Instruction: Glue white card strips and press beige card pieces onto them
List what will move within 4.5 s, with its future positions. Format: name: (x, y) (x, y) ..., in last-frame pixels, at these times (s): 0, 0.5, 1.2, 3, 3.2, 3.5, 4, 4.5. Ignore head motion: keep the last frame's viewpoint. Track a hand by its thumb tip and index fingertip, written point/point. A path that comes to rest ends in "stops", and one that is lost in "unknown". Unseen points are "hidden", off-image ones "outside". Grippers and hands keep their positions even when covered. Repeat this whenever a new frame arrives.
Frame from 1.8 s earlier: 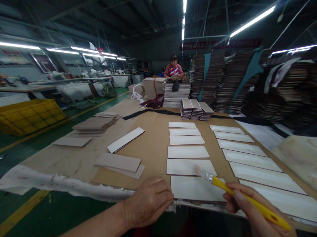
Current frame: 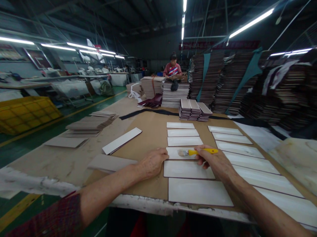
yellow-handled glue brush: (198, 152) (217, 151) (189, 149) (234, 161) (228, 152) (198, 120) (182, 120) (191, 121)
white card strip: (186, 153) (186, 144) stops
right hand: (198, 147)/(196, 149) (212, 148)/(211, 151) (188, 147)/(186, 150) (235, 156)/(227, 157) (228, 147)/(222, 149) (197, 117)/(195, 118) (181, 116)/(181, 118) (189, 116)/(190, 119)

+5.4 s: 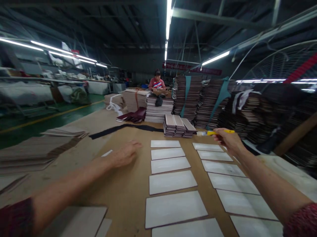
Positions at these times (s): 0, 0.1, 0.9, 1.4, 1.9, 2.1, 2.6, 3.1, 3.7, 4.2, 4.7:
yellow-handled glue brush: (215, 133) (224, 138) (210, 142) (219, 143) (227, 142) (230, 142) (209, 141) (223, 142) (217, 151) (235, 152) (240, 151)
left hand: (135, 153)/(145, 148) (147, 152)/(156, 151) (191, 153)/(197, 152) (190, 153)/(196, 152) (190, 153)/(197, 152) (190, 153)/(197, 152) (190, 154)/(198, 152) (190, 154)/(197, 152) (193, 161)/(203, 161) stops
right hand: (215, 129)/(214, 131) (221, 133)/(220, 135) (210, 137)/(209, 139) (216, 139)/(217, 141) unknown

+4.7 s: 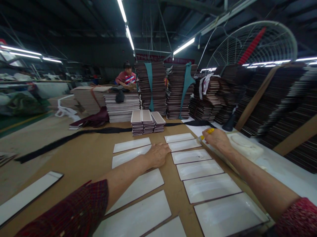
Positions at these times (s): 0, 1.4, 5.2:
yellow-handled glue brush: (205, 136) (211, 150) hidden
left hand: (163, 157)/(172, 154) (166, 170)/(175, 170) outside
right hand: (203, 132)/(206, 133) (207, 145)/(210, 150) unknown

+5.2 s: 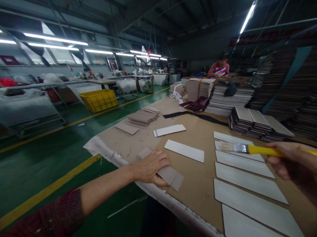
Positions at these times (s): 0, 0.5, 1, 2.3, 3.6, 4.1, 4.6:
yellow-handled glue brush: hidden hidden (270, 155) hidden (261, 154) (254, 153) (255, 153)
white card strip: (184, 151) (184, 151) (187, 152) (182, 169) stops
white card strip: (171, 130) (171, 130) (171, 130) (172, 128) (188, 152) stops
small pile of beige cards: (161, 169) (142, 152) (143, 144) stops
left hand: (167, 186)/(170, 168) (142, 157)/(144, 152) (183, 155)/(188, 146) (169, 133)/(168, 129) (174, 150)/(179, 138) (168, 133)/(167, 130) (169, 129)/(168, 126)

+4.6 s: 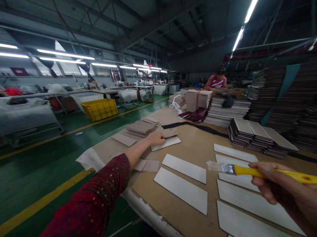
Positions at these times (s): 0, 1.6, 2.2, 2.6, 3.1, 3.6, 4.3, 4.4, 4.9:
yellow-handled glue brush: (259, 172) (264, 170) (257, 164) (208, 137) (188, 139) (194, 140) (203, 136) (193, 136) (200, 141)
white card strip: (167, 136) (186, 154) stops
white card strip: (167, 143) (179, 136) (189, 145) stops
left hand: (167, 140)/(166, 137) (182, 134)/(181, 132) (192, 141)/(192, 137) (167, 143)/(174, 144) stops
right hand: (258, 168)/(250, 167) (264, 166)/(259, 164) (254, 157)/(251, 162) (210, 135)/(207, 135) (187, 135)/(187, 138) (192, 135)/(193, 138) (201, 132)/(201, 135) (192, 131)/(192, 134) (198, 136)/(199, 139)

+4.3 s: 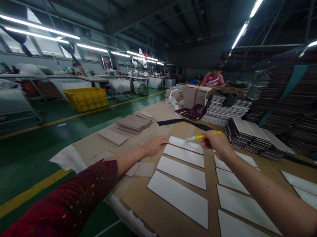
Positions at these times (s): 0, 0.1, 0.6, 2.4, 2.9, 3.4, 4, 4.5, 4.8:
yellow-handled glue brush: (203, 136) (192, 135) (199, 141) (188, 146) (194, 151) (219, 157) (188, 148) (218, 155) (194, 151)
left hand: (161, 144)/(169, 144) (161, 143)/(169, 145) (161, 144)/(169, 144) (157, 154)/(166, 155) stops
right hand: (201, 132)/(200, 134) (192, 130)/(191, 133) (197, 136)/(197, 138) (187, 141)/(186, 144) (194, 145)/(194, 149) (216, 149)/(216, 154) (187, 142)/(187, 146) (214, 147)/(213, 152) (194, 144)/(194, 149)

